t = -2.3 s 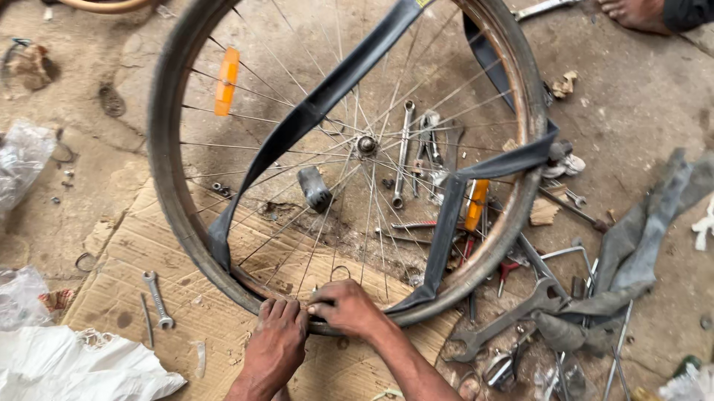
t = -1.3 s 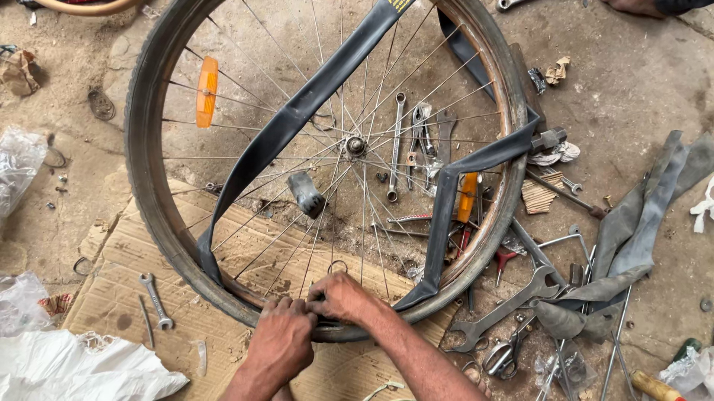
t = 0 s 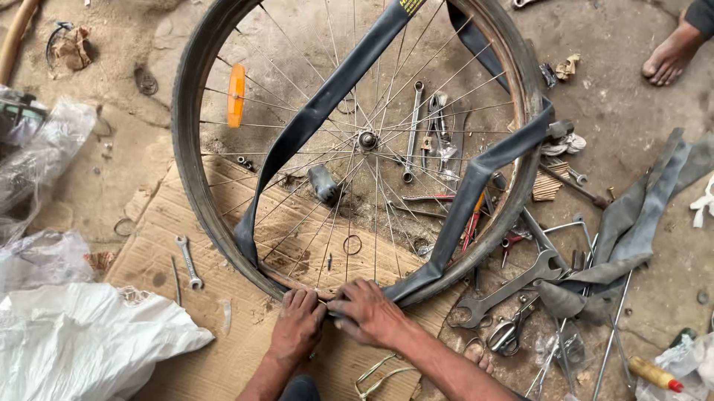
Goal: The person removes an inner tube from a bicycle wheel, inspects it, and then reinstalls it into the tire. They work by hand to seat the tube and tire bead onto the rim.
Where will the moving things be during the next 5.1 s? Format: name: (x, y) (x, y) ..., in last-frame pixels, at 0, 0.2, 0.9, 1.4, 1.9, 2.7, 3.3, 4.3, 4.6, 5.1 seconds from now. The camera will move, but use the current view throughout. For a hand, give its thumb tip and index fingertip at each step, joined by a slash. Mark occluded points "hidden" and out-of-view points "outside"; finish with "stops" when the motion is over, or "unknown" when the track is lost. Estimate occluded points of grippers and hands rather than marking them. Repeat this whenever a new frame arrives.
bicycle wheel with tire and orange reflectors: (363, 136) (363, 136) (362, 118) (357, 123) (354, 127) (362, 107) (363, 113) (364, 112) (359, 111) (357, 113)
black inner tube with yellow lettering: (344, 78) (349, 74) (340, 65) (328, 75) (329, 76) (326, 65) (326, 70) (318, 77) (332, 61) (328, 62)
left hand: (324, 313)/(326, 304) (323, 312)/(326, 308) (314, 291)/(315, 279) (318, 302)/(318, 290) (320, 312)/(317, 298) (312, 284)/(313, 275) (320, 301)/(314, 286) (314, 294)/(315, 276) stops
right hand: (337, 322)/(327, 303) (349, 319)/(329, 303) (343, 303)/(322, 281) (338, 307)/(323, 290) (334, 311)/(327, 297) (337, 290)/(329, 278) stops

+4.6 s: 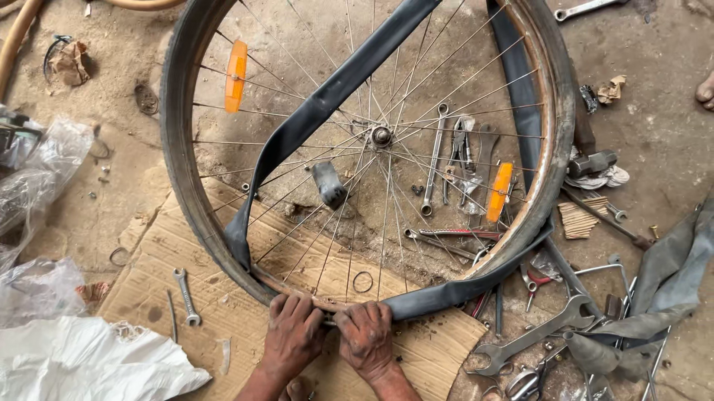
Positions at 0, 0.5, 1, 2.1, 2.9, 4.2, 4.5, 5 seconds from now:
bicycle wheel with tire and orange reflectors: (375, 131) (373, 133) (374, 131) (371, 127) (372, 127) (378, 132) (378, 133) (394, 119)
black inner tube with yellow lettering: (348, 78) (344, 79) (343, 81) (325, 80) (333, 76) (352, 62) (350, 52) (361, 49)
left hand: (325, 325)/(322, 316) (324, 326)/(324, 316) (317, 317)/(322, 288) (340, 335)/(333, 301) (342, 327)/(337, 301) (339, 329)/(340, 279) (342, 330)/(341, 273) (370, 316)/(370, 265)
right hand: (345, 323)/(339, 314) (343, 326)/(335, 317) (348, 327)/(341, 312) (411, 322)/(407, 314) (355, 335)/(354, 328) (352, 294)/(351, 293) (345, 294)/(345, 290) (381, 279)/(371, 277)

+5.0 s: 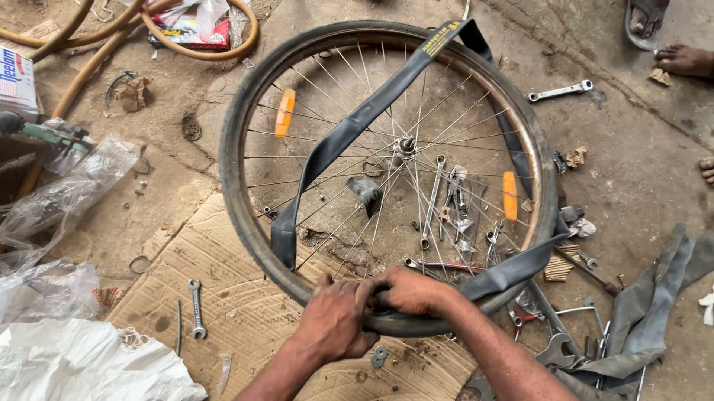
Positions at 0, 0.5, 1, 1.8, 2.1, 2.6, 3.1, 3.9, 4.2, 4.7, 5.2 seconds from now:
left hand: (368, 335)/(370, 287) (356, 336)/(364, 277) (352, 332)/(351, 283) (355, 335)/(348, 306) (356, 335)/(348, 308) (356, 334)/(348, 301) (357, 332)/(347, 302) (356, 307)/(352, 273) (364, 297)/(356, 278) (366, 295)/(356, 279) (344, 292)/(338, 279)
right hand: (377, 305)/(367, 304) (364, 305)/(352, 296) (363, 305)/(353, 282) (358, 305)/(354, 302) (360, 305)/(353, 304) (359, 304)/(350, 295) (365, 299)/(358, 290) (364, 291)/(366, 289) (368, 291)/(367, 284) (359, 288)/(355, 277) (378, 324)/(367, 308)

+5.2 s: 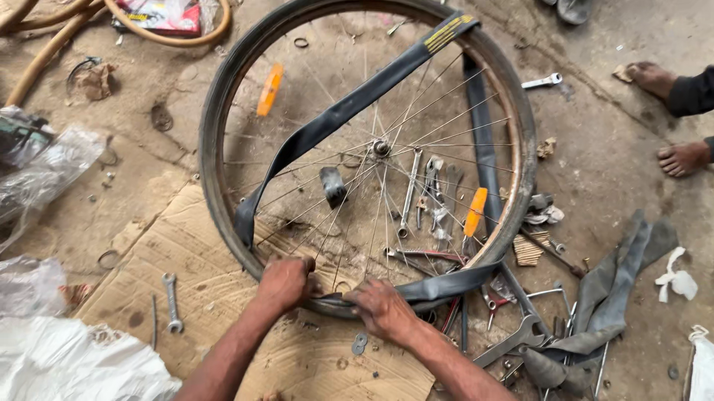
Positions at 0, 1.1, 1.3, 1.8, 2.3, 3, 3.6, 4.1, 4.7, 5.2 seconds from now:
bicycle wheel with tire and orange reflectors: (375, 150) (374, 149) (374, 150) (375, 150) (374, 150) (369, 150) (371, 150) (369, 151) (372, 153) (363, 163)
black inner tube with yellow lettering: (359, 99) (360, 101) (360, 100) (362, 98) (361, 96) (366, 82) (357, 86) (357, 85) (356, 90) (357, 91)
left hand: (321, 280)/(315, 268) (306, 296)/(317, 260) (307, 297)/(318, 259) (309, 307)/(318, 270) (311, 304)/(327, 277) (290, 295)/(298, 272) (305, 306)/(311, 284) (308, 299)/(312, 273) (318, 303)/(324, 300) (306, 318)/(313, 302)
right hand: (356, 311)/(345, 297) (325, 275)/(330, 270) (325, 272)/(326, 264) (332, 286)/(327, 267) (360, 306)/(347, 290) (516, 239)/(504, 241) (552, 178)/(537, 168) (406, 212)/(409, 221) (377, 308)/(363, 300) (374, 335)/(348, 314)

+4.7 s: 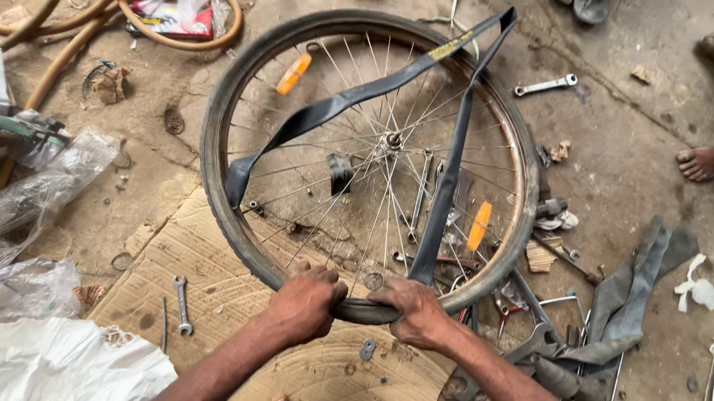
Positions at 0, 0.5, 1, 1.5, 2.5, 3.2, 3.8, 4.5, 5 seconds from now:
bicycle wheel with tire and orange reflectors: (382, 156) (372, 166) (373, 158) (373, 158) (375, 163) (368, 166) (368, 165) (374, 170) (374, 168)
black inner tube with yellow lettering: (366, 92) (367, 93) (372, 89) (402, 96) (406, 98) (399, 96) (426, 121) (432, 123) (434, 129)
left hand: (326, 306)/(332, 303) (314, 321)/(322, 305) (289, 299)/(298, 288) (293, 301)/(318, 277) (261, 285)/(288, 275) (273, 313)/(285, 272) (298, 317)/(316, 291) (278, 311)/(288, 298) (305, 337)/(312, 303)
right hand: (385, 312)/(371, 304) (382, 339)/(356, 318) (326, 326)/(322, 307) (354, 274)/(327, 270) (338, 343)/(334, 319) (306, 325)/(298, 305) (364, 320)/(342, 303) (354, 350)/(330, 328) (338, 341)/(323, 320)

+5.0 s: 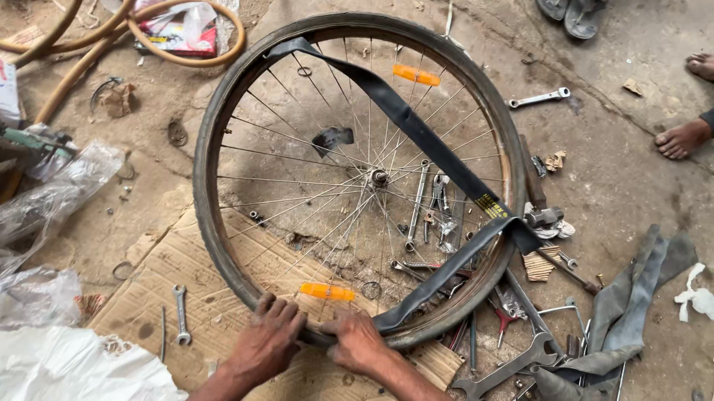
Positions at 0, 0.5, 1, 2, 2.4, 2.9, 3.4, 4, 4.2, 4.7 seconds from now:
black inner tube with yellow lettering: (428, 140) (437, 154) (436, 154) (435, 160) (437, 170) (486, 158) (483, 161) (470, 152) (466, 162) (466, 202)
left hand: (303, 346)/(310, 311) (292, 322)/(306, 301) (279, 310)/(286, 301) (274, 320)/(290, 306) (305, 340)/(323, 297) (291, 333)/(306, 299) (288, 336)/(319, 294) (285, 343)/(292, 311) (271, 320)/(268, 301) (315, 337)/(326, 311)
right hand: (336, 350)/(320, 330) (357, 356)/(333, 317) (373, 351)/(347, 319) (370, 288)/(373, 268) (480, 222)/(481, 201) (332, 369)/(330, 315) (384, 357)/(352, 331) (353, 361)/(335, 340) (342, 353)/(335, 333) (358, 320)/(343, 321)

